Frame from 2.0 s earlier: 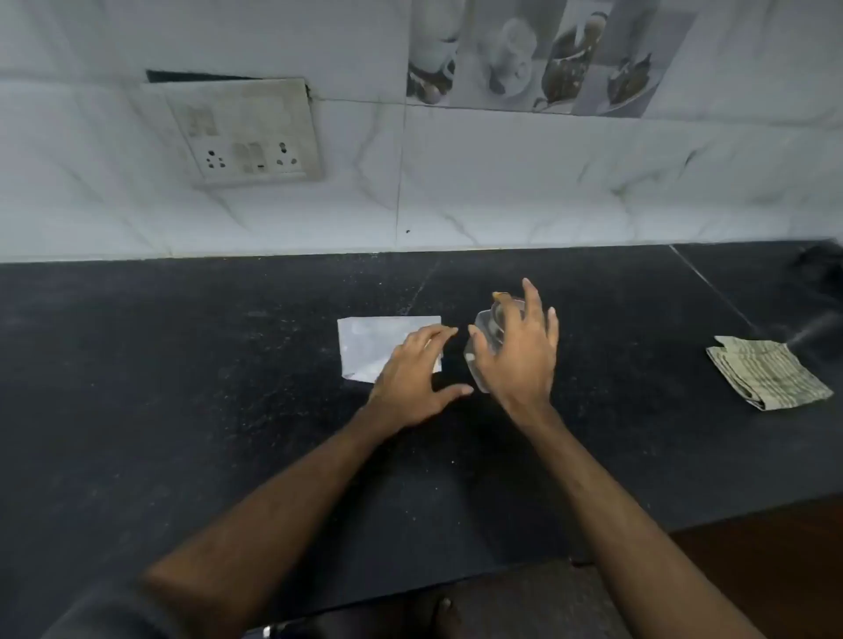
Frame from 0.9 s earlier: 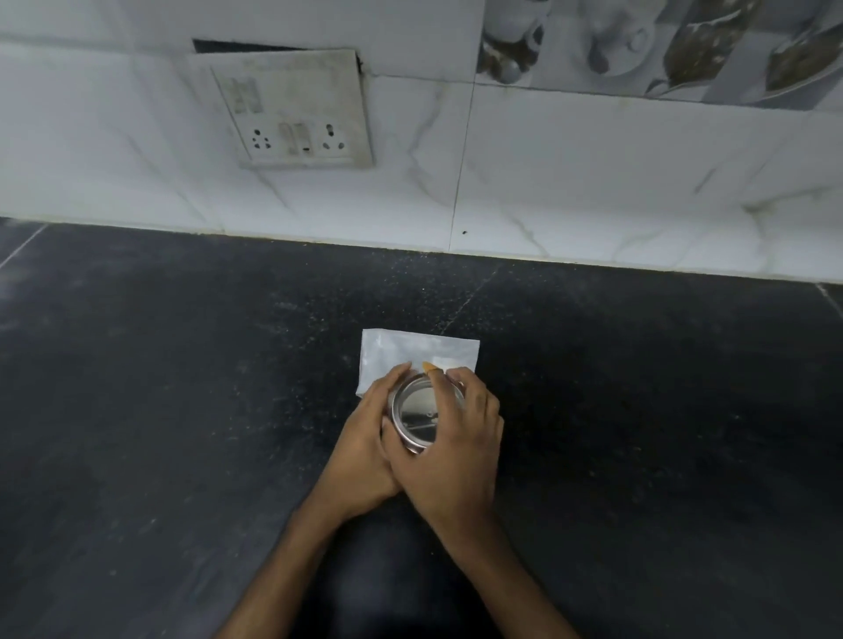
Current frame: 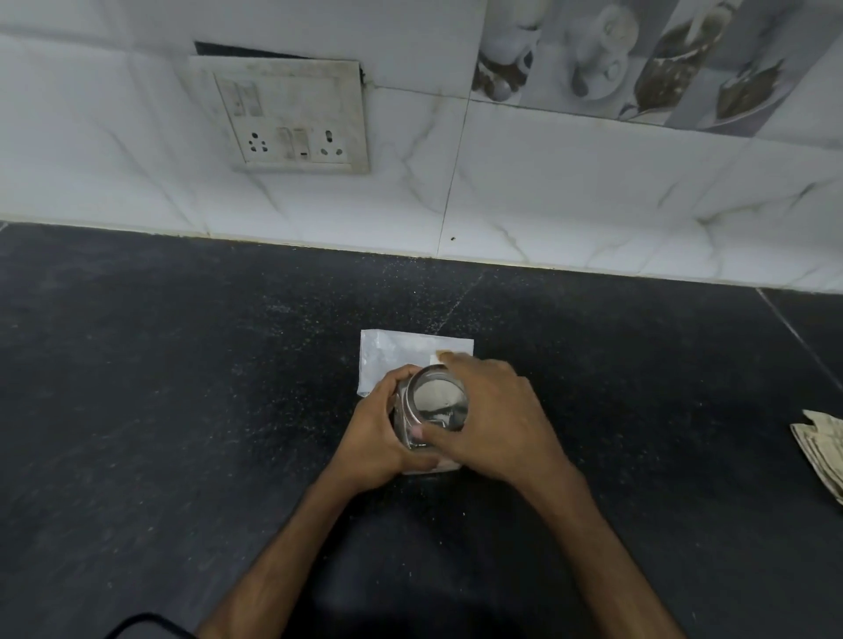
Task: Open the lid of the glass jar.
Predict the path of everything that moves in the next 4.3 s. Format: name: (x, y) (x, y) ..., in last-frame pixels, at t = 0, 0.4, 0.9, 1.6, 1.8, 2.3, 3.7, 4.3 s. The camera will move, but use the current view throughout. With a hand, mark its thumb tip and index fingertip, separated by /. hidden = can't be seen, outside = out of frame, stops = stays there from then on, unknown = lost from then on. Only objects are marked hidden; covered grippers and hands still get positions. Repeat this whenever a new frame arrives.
right hand: (410, 422)/(440, 340) (406, 421)/(430, 335) (415, 422)/(424, 333) (416, 427)/(414, 334) (414, 425)/(412, 329) (419, 430)/(418, 332) (422, 429)/(413, 350) (431, 436)/(409, 342)

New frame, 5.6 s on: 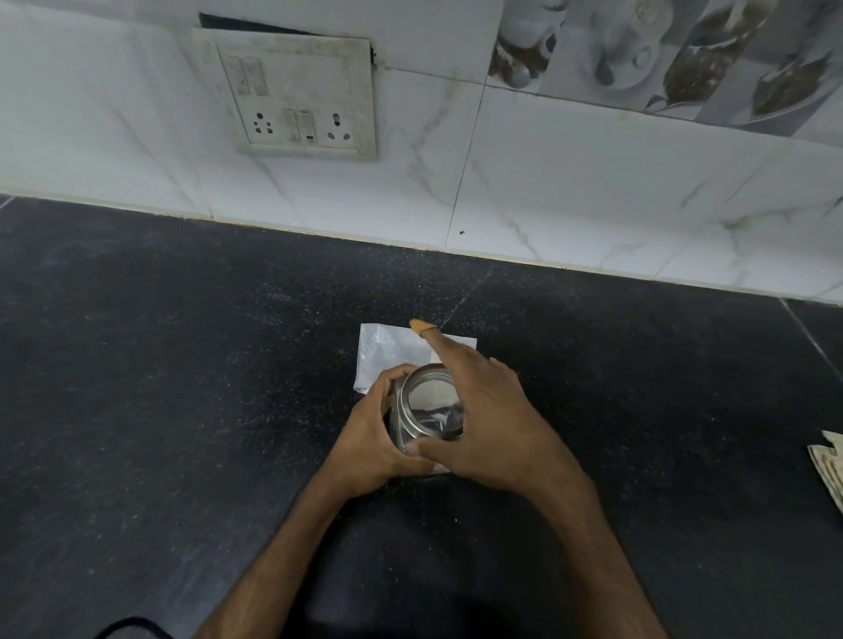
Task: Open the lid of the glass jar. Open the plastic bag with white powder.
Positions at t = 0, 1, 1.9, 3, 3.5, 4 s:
clear square glass jar: (419, 437) (419, 439) (418, 440) (435, 422) stops
round shiny metal lid: (433, 401) (432, 406) (431, 407) (529, 422) (537, 420) (537, 420)
left hand: (447, 465)/(424, 372) (445, 466)/(421, 372) (442, 462)/(423, 374) (386, 395)/(361, 335) (374, 321)/(370, 321) (391, 309)/(386, 303)
right hand: (408, 444)/(415, 318) (415, 457)/(398, 349) (409, 449)/(387, 354) (493, 346)/(512, 345) (464, 337)/(465, 336) (473, 331)/(480, 333)

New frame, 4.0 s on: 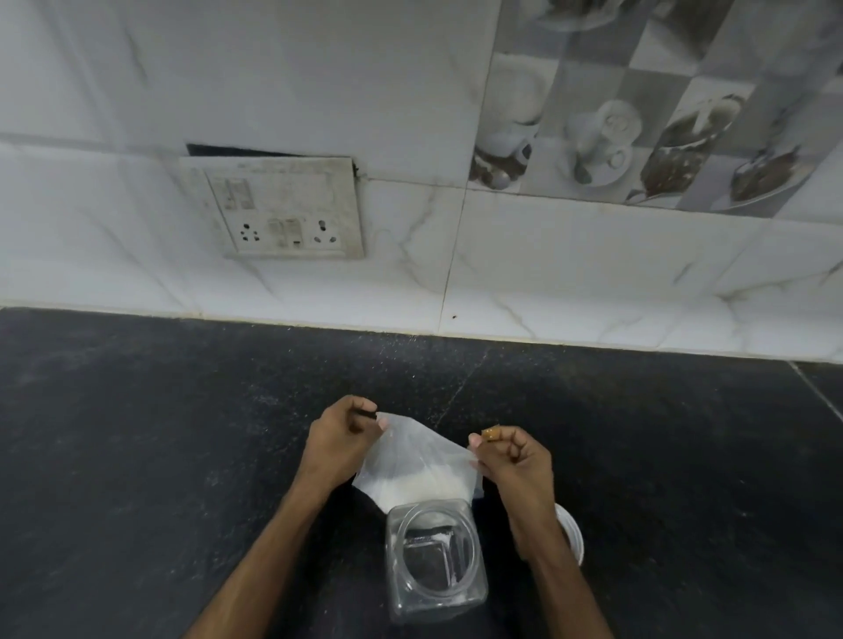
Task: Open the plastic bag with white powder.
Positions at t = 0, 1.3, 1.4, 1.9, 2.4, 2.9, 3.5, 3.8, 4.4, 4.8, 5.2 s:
plastic zip bag with white powder: (416, 465) (388, 467) (387, 460) (408, 434) (362, 429) (366, 431) (360, 434) (407, 452) (434, 498) (502, 515) (491, 511)
left hand: (381, 419)/(376, 412) (363, 425)/(340, 445) (363, 426)/(347, 413) (353, 374)/(367, 381) (374, 329)/(389, 322) (343, 318)/(361, 332) (274, 324)/(251, 281) (411, 390)/(394, 344) (457, 397)/(432, 365) (505, 387)/(481, 369) (557, 373)/(527, 350)
right hand: (470, 440)/(478, 442) (442, 475)/(458, 446) (437, 476)/(456, 443) (475, 423)/(495, 385) (375, 360)/(384, 337) (414, 365)/(421, 361) (434, 333)/(454, 322) (433, 324)/(455, 315) (477, 344)/(515, 335) (553, 341)/(605, 305) (533, 530)/(528, 482)

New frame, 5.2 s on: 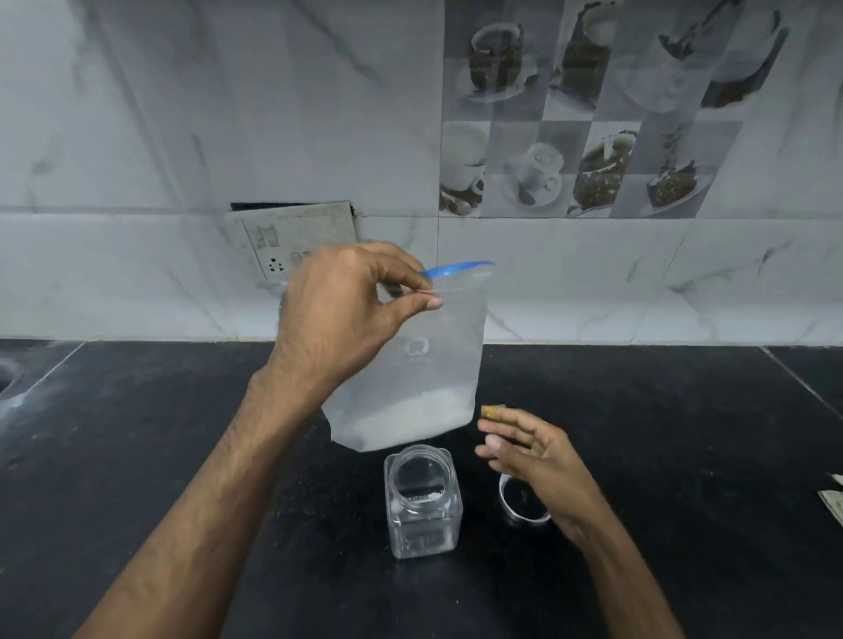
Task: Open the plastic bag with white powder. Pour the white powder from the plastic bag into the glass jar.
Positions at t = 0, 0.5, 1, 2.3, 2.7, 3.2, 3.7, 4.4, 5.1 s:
plastic zip bag with white powder: (406, 358) (409, 357) (406, 332) (444, 351) (428, 362) (477, 388) (500, 407) (486, 410) (480, 414)
left hand: (449, 293)/(435, 285) (445, 289)/(431, 278) (398, 276)/(384, 262) (431, 308)/(422, 297) (419, 307)/(408, 292) (426, 373)/(420, 360) (425, 417)/(423, 404) (406, 436)/(407, 423) (398, 439)/(401, 427)
right hand: (485, 446)/(481, 413) (468, 416)/(466, 401) (503, 367)/(500, 367) (531, 369)/(540, 355) (501, 388)/(502, 390) (580, 357)/(572, 357) (603, 361)/(598, 360) (576, 371)/(579, 356) (567, 367)/(571, 347)

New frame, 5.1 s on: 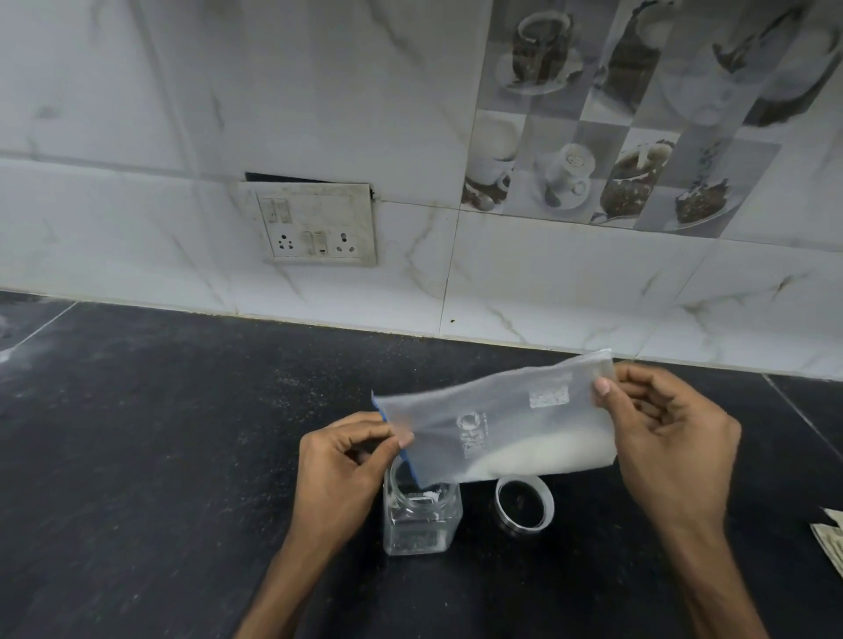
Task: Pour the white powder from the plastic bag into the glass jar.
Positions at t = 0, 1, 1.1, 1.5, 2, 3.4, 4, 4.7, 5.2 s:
plastic zip bag with white powder: (498, 422) (488, 419) (484, 416) (487, 416) (478, 417) (492, 413) (487, 416) (490, 415) (492, 410)
right hand: (593, 382)/(600, 361) (591, 400)/(585, 382) (593, 402)/(589, 381) (593, 396)/(610, 374) (583, 394)/(605, 369) (595, 378)/(620, 358) (593, 386)/(620, 363) (599, 384)/(627, 365) (600, 378)/(626, 357)

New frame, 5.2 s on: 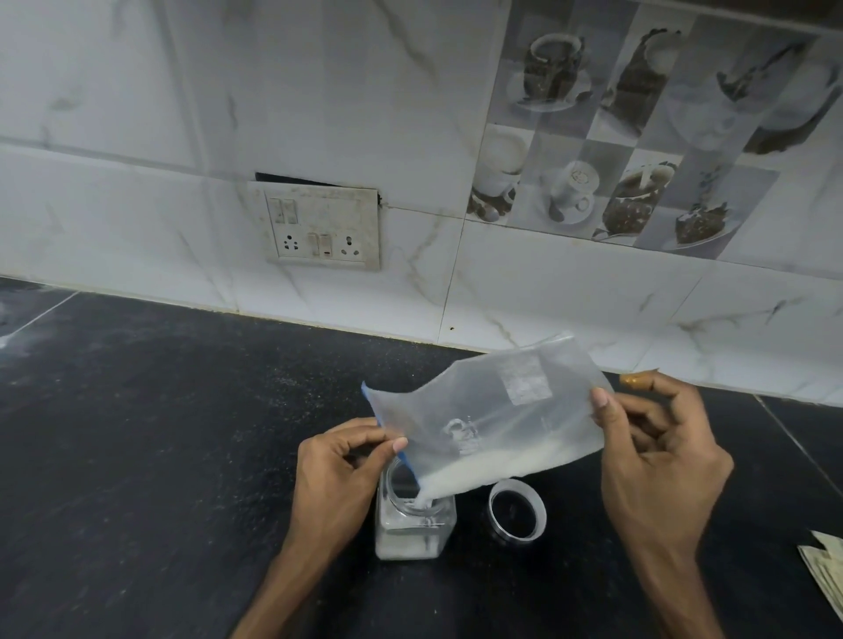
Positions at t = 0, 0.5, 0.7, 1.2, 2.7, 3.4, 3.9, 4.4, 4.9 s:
right hand: (600, 390)/(626, 370) (608, 389)/(642, 373) (605, 389)/(641, 370) (603, 388)/(642, 365) (604, 387)/(646, 366) (606, 388)/(652, 373) (608, 393)/(644, 376) (608, 395)/(648, 373) (617, 389)/(653, 372)

